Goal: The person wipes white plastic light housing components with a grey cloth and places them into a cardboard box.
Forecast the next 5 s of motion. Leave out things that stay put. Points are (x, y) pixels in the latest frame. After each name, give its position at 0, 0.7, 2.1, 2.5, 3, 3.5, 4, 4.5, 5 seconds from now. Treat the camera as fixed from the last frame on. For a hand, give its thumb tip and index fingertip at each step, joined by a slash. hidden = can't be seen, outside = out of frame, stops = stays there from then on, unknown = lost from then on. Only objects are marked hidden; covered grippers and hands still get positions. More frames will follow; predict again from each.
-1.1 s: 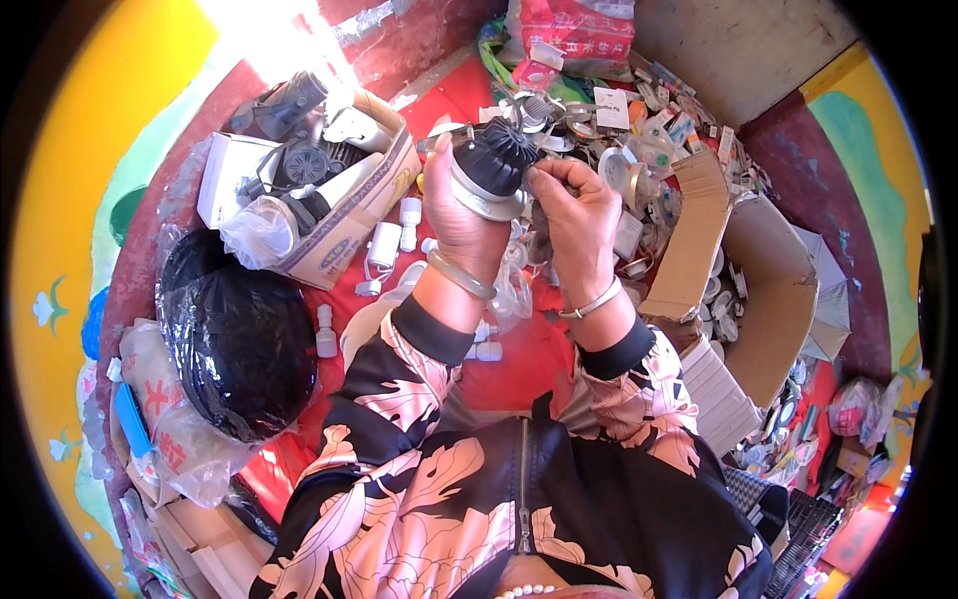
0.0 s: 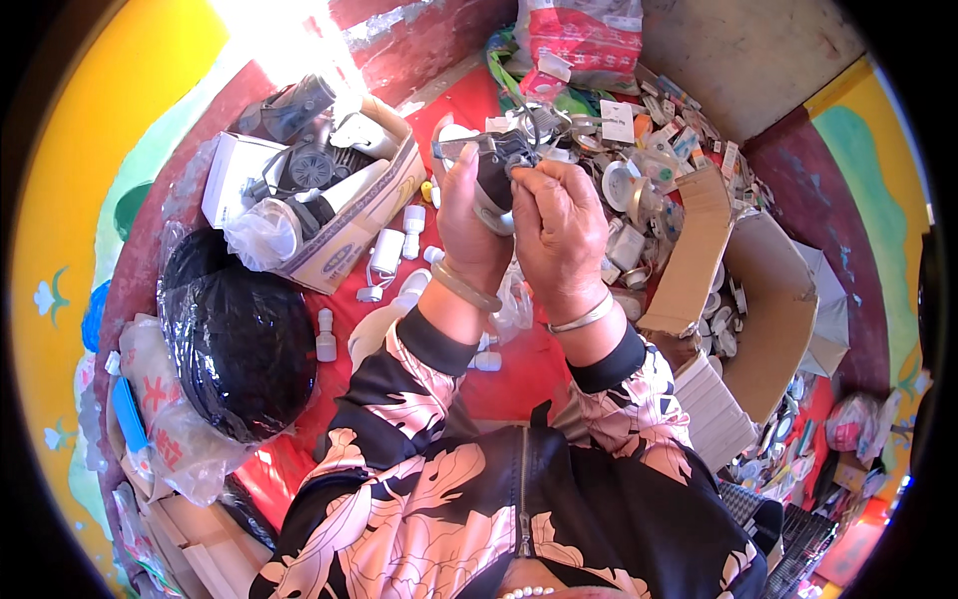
grey cloth: (518, 163) (527, 182) (520, 250) (547, 257) (519, 180) (536, 250) (537, 258) (554, 245) (538, 245)
left hand: (454, 151)/(490, 135) (445, 142)/(489, 131) (434, 150)/(478, 133) (441, 144)/(487, 130) (446, 151)/(485, 141) (458, 146)/(489, 134) (450, 147)/(493, 139) (432, 147)/(485, 128) (438, 151)/(493, 136)
right hand: (524, 186)/(523, 171) (536, 194)/(535, 184) (524, 193)/(522, 178) (536, 201)/(531, 188) (524, 193)/(521, 180) (540, 191)/(536, 176) (527, 201)/(522, 194) (550, 178)/(547, 171) (551, 174)/(551, 173)

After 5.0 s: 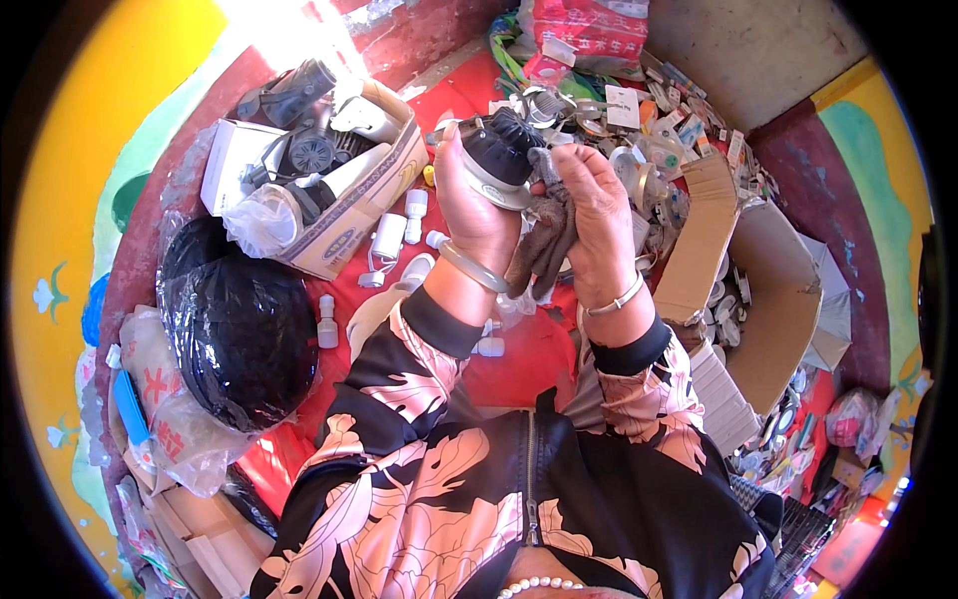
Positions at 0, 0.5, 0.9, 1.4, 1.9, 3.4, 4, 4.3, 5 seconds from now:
black finned downlight with white rim: (497, 153) (507, 151) (508, 148) (516, 156) (494, 153) (507, 161) stops
grey cloth: (545, 229) (547, 229) (551, 235) (567, 246) (565, 254) (567, 234) (567, 233) (586, 241) (588, 185)
left hand: (441, 133)/(498, 117) (449, 131)/(497, 116) (472, 140)/(485, 111) (476, 139)/(499, 110) (434, 129)/(481, 111) (451, 129)/(508, 118) stops
right hand: (558, 157)/(558, 155) (560, 156)/(560, 161) (563, 162)/(564, 165) (561, 173)/(564, 175) (554, 185)/(558, 186) (563, 161)/(568, 164) (556, 172)/(559, 173) (565, 190)/(570, 191) (564, 169)/(570, 165)

